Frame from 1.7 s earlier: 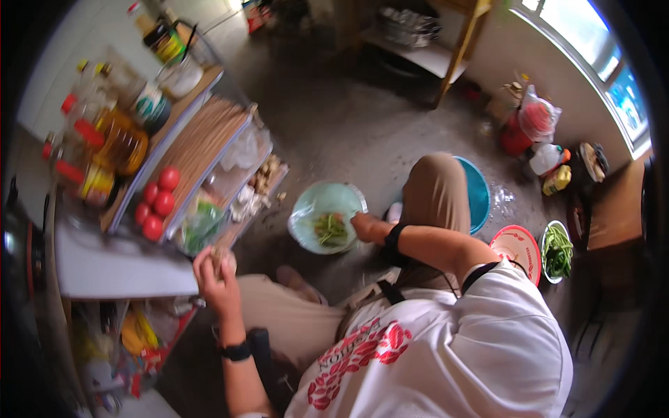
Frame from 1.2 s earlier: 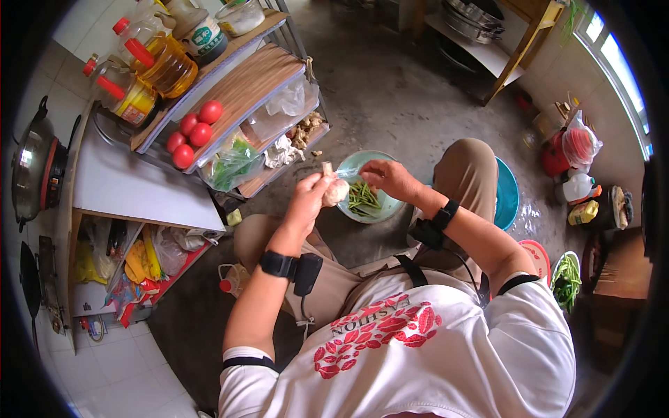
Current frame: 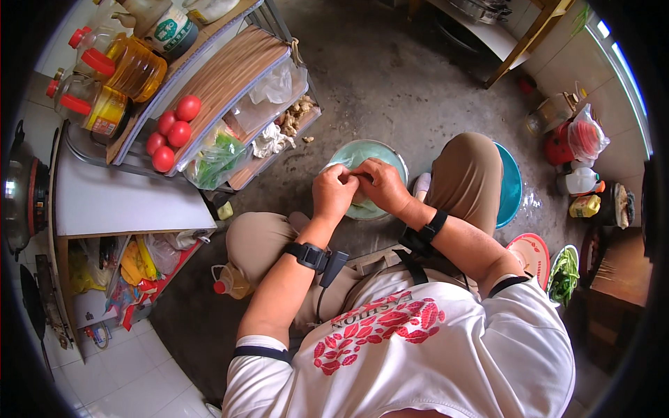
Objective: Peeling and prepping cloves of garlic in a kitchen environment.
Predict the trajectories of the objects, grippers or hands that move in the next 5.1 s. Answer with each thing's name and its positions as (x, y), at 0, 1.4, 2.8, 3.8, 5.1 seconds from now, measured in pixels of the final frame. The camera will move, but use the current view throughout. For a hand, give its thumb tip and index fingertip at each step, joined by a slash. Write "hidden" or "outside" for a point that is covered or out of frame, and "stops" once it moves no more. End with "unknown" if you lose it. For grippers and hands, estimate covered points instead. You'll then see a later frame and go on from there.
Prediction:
garlic bulb: (354, 182) (361, 185) (357, 183) (378, 157) (348, 168)
left hand: (353, 176)/(347, 176) (357, 186)/(356, 182) (356, 179)/(350, 184) (359, 191)/(350, 185) (360, 174)/(346, 163)
right hand: (359, 179)/(357, 173) (364, 180)/(362, 179) (356, 171)/(355, 180) (389, 130)/(383, 140) (366, 163)/(365, 160)

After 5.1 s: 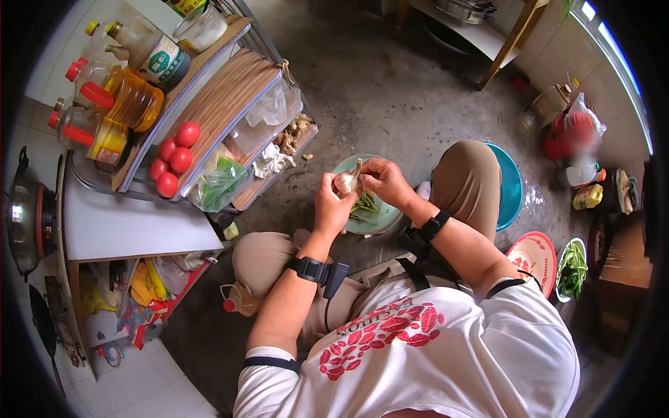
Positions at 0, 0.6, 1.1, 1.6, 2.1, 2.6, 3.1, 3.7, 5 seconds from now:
garlic bulb: (346, 184) (344, 186) (347, 188) (351, 188) (352, 190) (351, 184) (363, 186) (343, 181) (351, 182)
left hand: (358, 189)/(343, 179) (355, 193)/(341, 181) (359, 196)/(347, 184) (359, 196)/(351, 185) (359, 196)/(355, 180) (350, 184)/(344, 185) (361, 190)/(359, 190) (327, 182)/(329, 181) (347, 187)/(346, 183)
right hand: (363, 178)/(362, 175) (361, 179)/(359, 176) (366, 180)/(366, 179) (366, 177)/(363, 181) (361, 177)/(358, 179) (357, 185)/(360, 182) (363, 179)/(360, 180) (379, 165)/(377, 168) (360, 186)/(349, 169)

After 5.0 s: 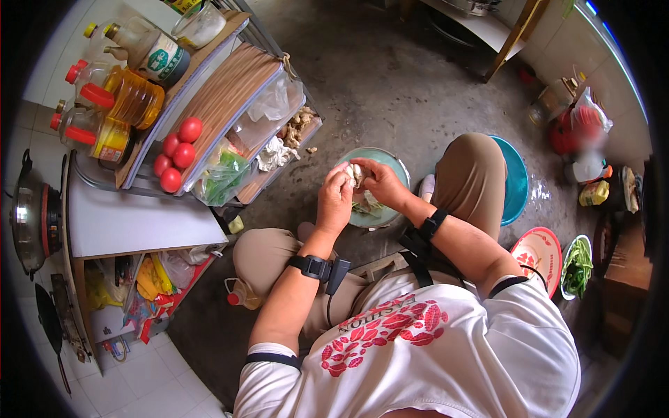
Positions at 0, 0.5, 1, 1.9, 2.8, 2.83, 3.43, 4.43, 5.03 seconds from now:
garlic bulb: (353, 176) (354, 177) (341, 175) (339, 187) (348, 180) (348, 180) (348, 177) (356, 193) (347, 190)
left hand: (349, 180)/(349, 176) (338, 176)/(345, 179) (325, 173)/(331, 174) (337, 172)/(345, 179) (360, 193)/(352, 169) (359, 191)/(349, 168) (351, 180)/(338, 167) (358, 183)/(351, 183) (337, 176)/(347, 179)
right hand: (363, 179)/(351, 162) (367, 176)/(356, 171) (359, 175)/(356, 163) (370, 173)/(369, 172) (368, 180)/(368, 176) (368, 182)/(368, 177) (358, 176)/(353, 166) (362, 172)/(355, 179) (372, 154)/(364, 161)

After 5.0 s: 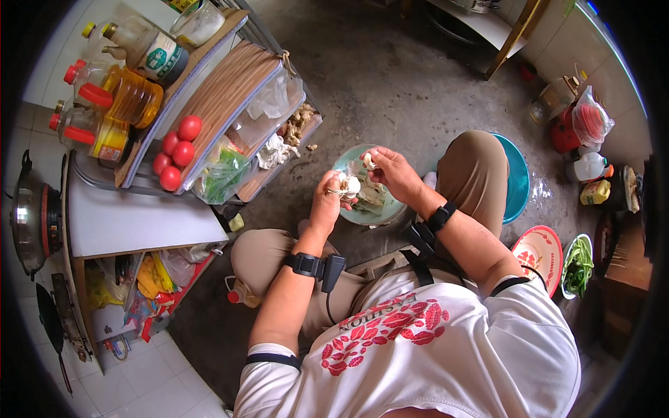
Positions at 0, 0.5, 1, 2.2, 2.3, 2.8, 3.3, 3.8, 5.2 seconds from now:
garlic bulb: (347, 187) (345, 196) (348, 200) (343, 193) (344, 192) (348, 192) (338, 187) (351, 204) (349, 201)
single garlic clove: (368, 161) (355, 175) (355, 178) (354, 183) (354, 182) (362, 179) (373, 167) (361, 178) (361, 177)
left hand: (338, 173)/(348, 176) (336, 171)/(342, 173) (356, 184)/(357, 180) (352, 185)/(347, 181) (352, 185)/(347, 181) (356, 187)/(356, 178) (350, 181)/(346, 177) (357, 184)/(353, 181) (347, 179)/(352, 173)
right hand: (372, 151)/(365, 159) (359, 173)/(355, 168) (359, 171)/(361, 174) (361, 184)/(363, 181) (361, 182)/(365, 180) (364, 173)/(366, 177) (377, 155)/(373, 162) (362, 168)/(365, 168) (365, 166)/(364, 169)

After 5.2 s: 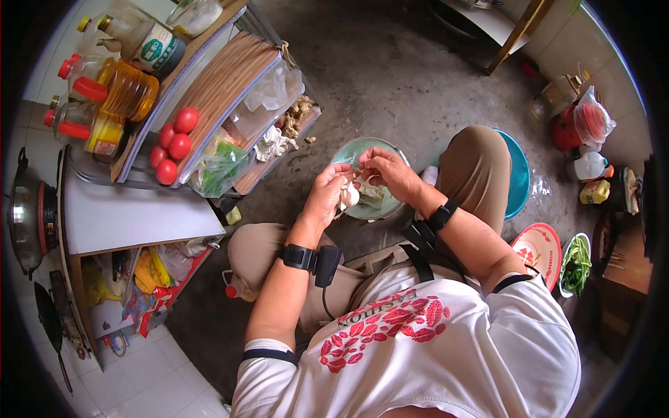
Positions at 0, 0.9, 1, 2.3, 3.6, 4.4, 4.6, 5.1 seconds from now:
garlic bulb: (348, 194) (350, 197) (349, 196) (342, 184) (340, 172) (336, 177) (350, 167) (347, 167)
left hand: (346, 172)/(352, 166) (351, 175)/(356, 171) (350, 175)/(354, 170) (350, 179)/(346, 173) (340, 171)/(338, 159) (340, 176)/(340, 164) (350, 173)/(347, 154) (346, 175)/(346, 158)
right hand: (366, 159)/(364, 162) (362, 163)/(363, 164) (365, 159)/(365, 161) (353, 172)/(357, 172) (358, 162)/(359, 170) (351, 177)/(351, 164) (364, 169)/(357, 157) (359, 174)/(359, 159)

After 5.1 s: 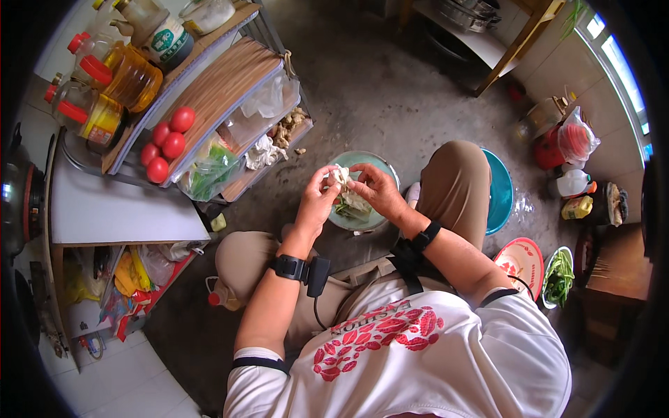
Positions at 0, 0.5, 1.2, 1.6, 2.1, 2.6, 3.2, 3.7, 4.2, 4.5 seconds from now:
garlic bulb: (340, 178) (342, 192) (339, 187) (342, 181) (342, 188) (340, 195) (357, 180) stops
left hand: (339, 185)/(338, 169) (338, 181)/(347, 178) (332, 178)/(341, 174) (337, 179)/(341, 171) (341, 184)/(346, 179) (328, 183)/(336, 185) (355, 190)/(359, 171) (355, 188)/(351, 174) (345, 188)/(344, 177) (346, 184)/(345, 179)
right hand: (351, 185)/(351, 171) (348, 189)/(350, 184) (368, 167)/(363, 169) (346, 186)/(351, 185) (346, 192)/(350, 186) (350, 190)/(345, 190) (365, 177)/(365, 180) (359, 181)/(360, 182) stops

